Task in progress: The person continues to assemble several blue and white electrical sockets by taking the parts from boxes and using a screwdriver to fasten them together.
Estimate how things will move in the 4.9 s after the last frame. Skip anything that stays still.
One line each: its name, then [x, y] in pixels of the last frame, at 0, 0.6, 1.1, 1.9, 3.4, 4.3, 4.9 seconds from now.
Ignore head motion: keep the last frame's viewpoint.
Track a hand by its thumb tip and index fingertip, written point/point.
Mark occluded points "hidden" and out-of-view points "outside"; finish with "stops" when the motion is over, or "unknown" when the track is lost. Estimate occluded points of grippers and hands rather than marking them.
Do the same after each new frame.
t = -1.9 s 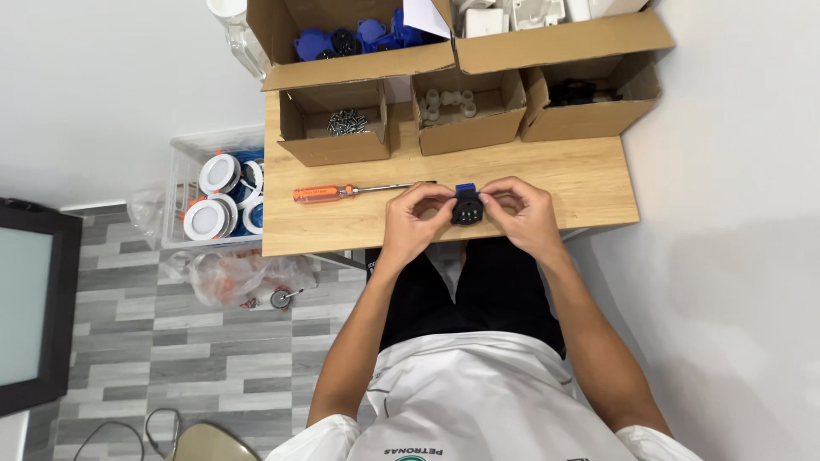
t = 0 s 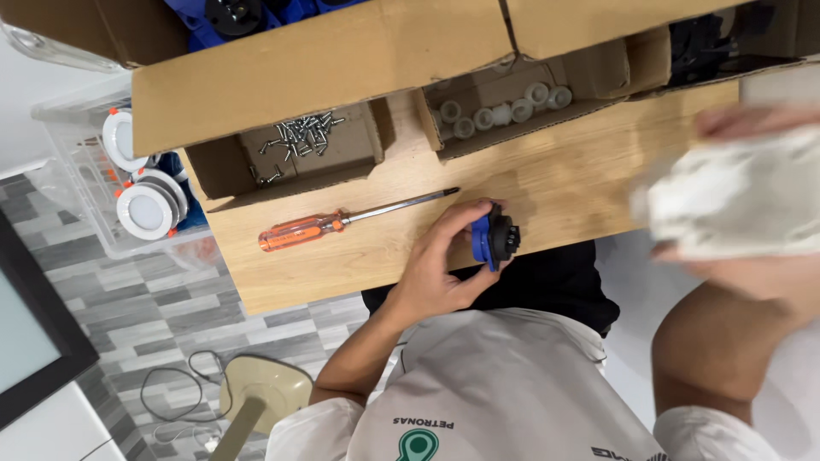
blue socket cover with black insert: [493, 238] [474, 256] [531, 253] [539, 223] [543, 217] [538, 222] [537, 223]
white socket base: [737, 199] [552, 222] [538, 212] [538, 222] [545, 219] [540, 224] [539, 227]
left hand: [508, 268]/[490, 215] [509, 289]/[451, 226] [580, 284]/[531, 222] [558, 253]/[538, 201] [552, 240]/[552, 214] [562, 75]/[584, 59] [483, 59]/[517, 46]
right hand: [641, 279]/[726, 158] [524, 251]/[565, 197] [517, 253]/[538, 182] [522, 266]/[551, 182] [532, 233]/[544, 217] [529, 251]/[567, 227] [528, 258]/[565, 228]

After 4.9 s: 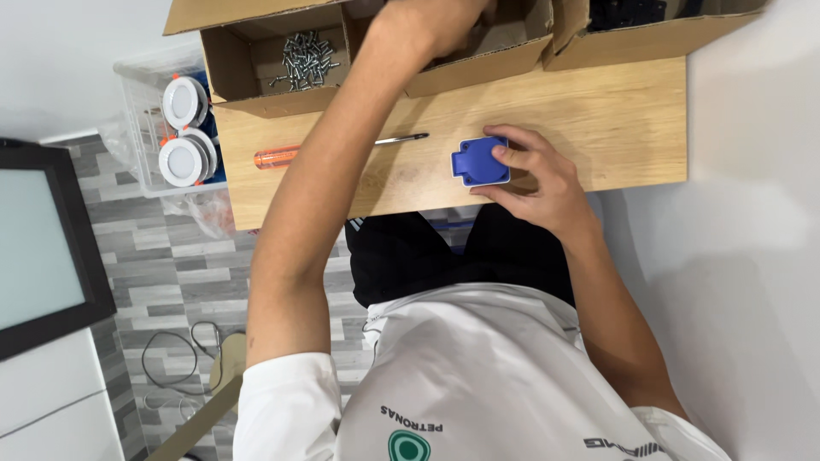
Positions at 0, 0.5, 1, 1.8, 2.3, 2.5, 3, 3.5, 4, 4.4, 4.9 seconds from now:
blue socket cover with black insert: [480, 161] [502, 152] [510, 146] [500, 153] [493, 157] [495, 157] [497, 161] [505, 161] [508, 159] [504, 162] [501, 163]
white plastic gland nut: hidden hidden [442, 157] [448, 155] [450, 153] [444, 150] [451, 159] [450, 161] [448, 172] stops
left hand: [459, 35]/[489, 28] [474, 61]/[473, 47] [451, 177]/[450, 145] [456, 171]/[457, 153] [451, 159]/[460, 161] [454, 172]/[449, 146] [455, 166]/[460, 162] [447, 159]/[462, 169] [459, 208]/[448, 168] [438, 183]/[455, 179] [451, 198]/[448, 177]
right hand: [475, 200]/[499, 162] [484, 188]/[524, 147] [489, 188]/[534, 138] [485, 190]/[525, 147] [484, 189]/[515, 152] [486, 193]/[513, 151] [489, 196]/[516, 159] [493, 204]/[523, 151] [501, 217]/[531, 152] [500, 219]/[527, 157] [500, 222]/[524, 157]

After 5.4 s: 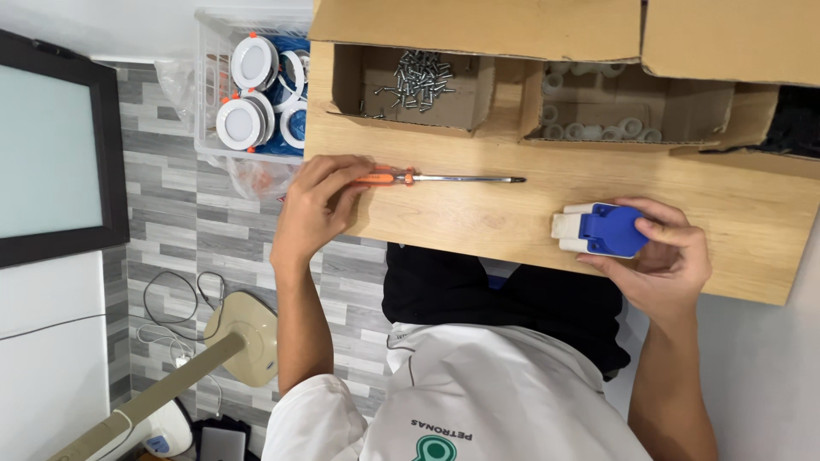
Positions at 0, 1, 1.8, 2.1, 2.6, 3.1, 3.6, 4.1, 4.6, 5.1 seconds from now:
blue socket cover with black insert: [614, 230] [600, 230] [598, 235] [601, 230] [601, 230] [601, 230] [601, 230] [601, 230] [591, 227] [591, 229]
orange-handled screwdriver: [414, 177] [390, 87] [331, 164] [402, 249] [456, 259] [454, 258] [460, 265] [452, 275] [576, 274] [600, 276]
small silver screw: hidden hidden [479, 96] [589, 234] [607, 288] [608, 287] [601, 283] [594, 268] [665, 269] [686, 264]
left hand: [361, 187]/[373, 174] [354, 120]/[315, 103] [238, 248]/[137, 259] [292, 302]/[224, 275] [376, 266]/[342, 229] [377, 266]/[344, 229] [444, 292]/[362, 239] [290, 292]/[420, 273] [599, 322]/[623, 314] [652, 335]/[664, 267]
right hand: [581, 270]/[646, 239] [575, 266]/[633, 237] [571, 268]/[625, 233] [576, 279]/[650, 232] [596, 299]/[606, 292] [588, 295]/[604, 290] [587, 288]/[598, 291] [568, 271]/[624, 216] [569, 254]/[593, 210] [570, 253]/[594, 208]

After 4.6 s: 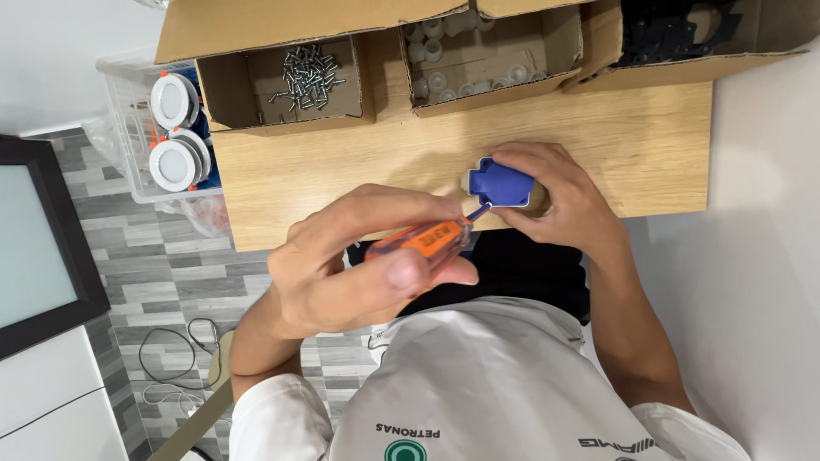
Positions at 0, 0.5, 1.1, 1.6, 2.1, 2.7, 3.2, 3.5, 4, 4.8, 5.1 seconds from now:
blue socket cover with black insert: [501, 182] [501, 183] [504, 179] [499, 182] [508, 190] [502, 182] [504, 179] [502, 178] [516, 188] [501, 185] [524, 178]
white socket base: [497, 184] [498, 186] [500, 180] [496, 184] [512, 200] [503, 186] [502, 183] [502, 180] [520, 196] hidden hidden
orange-handled screwdriver: [451, 230] [482, 225] [480, 270] [445, 213] [466, 247] [471, 237] [471, 209] [475, 231] [456, 192] hidden hidden
small silver screw: [488, 205] [505, 194] [507, 198] [509, 201] [510, 205] [512, 211] hidden hidden hidden hidden hidden
left hand: [466, 272]/[426, 259] [490, 272]/[488, 203] [447, 234]/[528, 222] [488, 224]/[402, 234] [518, 269]/[542, 218] [498, 242]/[466, 305] [420, 170]/[471, 197] [492, 231]/[505, 275] [510, 238]/[453, 208] [521, 283]/[527, 203] [433, 196]/[495, 232]
right hand: [492, 213]/[497, 164] [492, 212]/[498, 163] [496, 215]/[499, 164] [492, 213]/[498, 161] [496, 212]/[499, 161] [502, 209]/[496, 163] [501, 213]/[501, 163] [502, 209]/[498, 163] [501, 214]/[501, 163] [514, 223]/[509, 160] [512, 209]/[502, 164]

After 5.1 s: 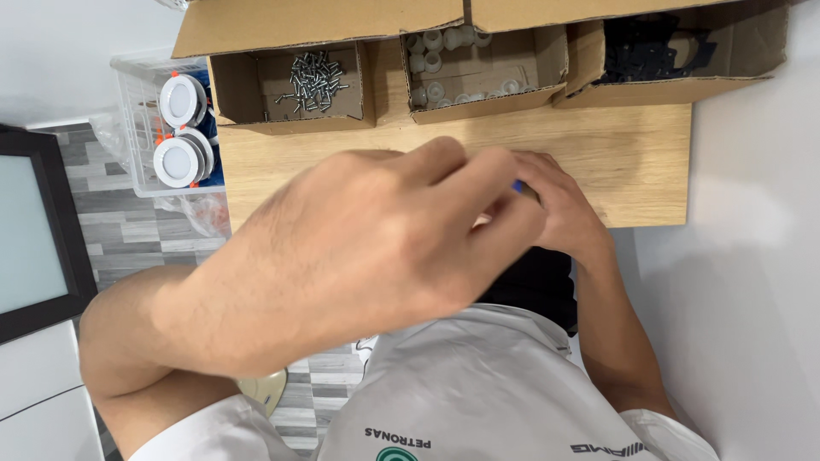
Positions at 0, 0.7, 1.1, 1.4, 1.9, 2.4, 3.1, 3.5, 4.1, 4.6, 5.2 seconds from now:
blue socket cover with black insert: [516, 186] [483, 168] [496, 185] [508, 190] [507, 202] [505, 207] [507, 183] [493, 182] [464, 179] [483, 184] [479, 164]
white socket base: hidden hidden hidden hidden hidden hidden hidden hidden [450, 181] [467, 186] [462, 166]
white plastic gland nut: hidden hidden hidden hidden hidden hidden hidden hidden hidden [450, 180] [446, 157]
orange-handled screwdriver: hidden [469, 204] [474, 202] [490, 208] [483, 202] [485, 221] [485, 189] [486, 214] [491, 241] [172, 184] [223, 106]
small silver screw: hidden hidden hidden hidden hidden hidden hidden hidden hidden [469, 200] [465, 178]
left hand: [426, 185]/[481, 219] [534, 239]/[483, 187] [487, 209]/[471, 264] [534, 253]/[513, 202] [483, 216]/[481, 271] [430, 175]/[516, 217] [528, 232]/[495, 168] [506, 215]/[564, 266] [513, 236]/[563, 289] [151, 240]/outside [162, 163]/[191, 119]
right hand: [504, 215]/[496, 172] [493, 217]/[492, 173] [492, 217]/[488, 166] [503, 217]/[504, 175] [510, 202]/[490, 184] [512, 211]/[513, 200] [502, 220]/[492, 175] [446, 214]/[439, 175] [475, 229]/[473, 168] [480, 216]/[491, 168] [477, 200]/[502, 148]

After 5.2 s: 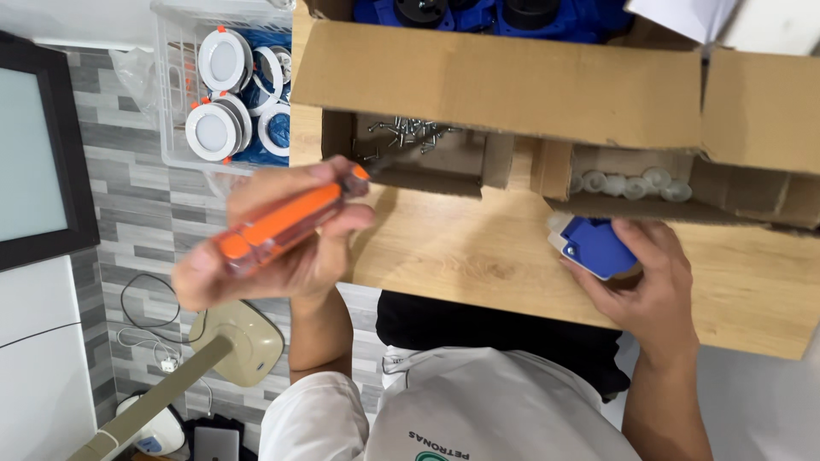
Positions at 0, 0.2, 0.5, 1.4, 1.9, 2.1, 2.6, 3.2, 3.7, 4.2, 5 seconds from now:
blue socket cover with black insert: [598, 247] [597, 250] [596, 255] [613, 261] [613, 261] [613, 261] [613, 261] [613, 261] [613, 261] [615, 272] [590, 270]
white socket base: [578, 245] [575, 245] [575, 251] [608, 270] [608, 270] [608, 270] [608, 270] [608, 270] [608, 270] [605, 279] [586, 271]
orange-handled screwdriver: [357, 177] [385, 166] [391, 166] [412, 387] [448, 340] [442, 333] [443, 330] [478, 338] outside [805, 383] [776, 362]
small silver screw: [570, 251] [571, 255] [570, 257] [570, 248] [570, 248] [570, 248] [570, 248] [570, 248] [570, 248] [569, 263] [568, 286]
small silver screw: hidden hidden hidden [581, 356] [580, 340] [589, 338] [586, 336] [613, 346] [628, 345] [648, 344] [655, 362]
left hand: [274, 245]/[316, 189] [395, 200]/[269, 242] [398, 213]/[300, 213] [394, 429]/outside [427, 358]/[329, 339] [419, 356]/[319, 333] [418, 352]/[320, 328] [466, 386]/[348, 365] outside [609, 314]/[637, 280] [570, 303]/[606, 277]
right hand: [568, 267]/[626, 231] [570, 271]/[626, 237] [571, 275]/[625, 241] [602, 352]/[645, 300] [571, 331]/[577, 323] [586, 318]/[590, 318] [578, 326]/[589, 328] [585, 335]/[610, 328] outside outside outside

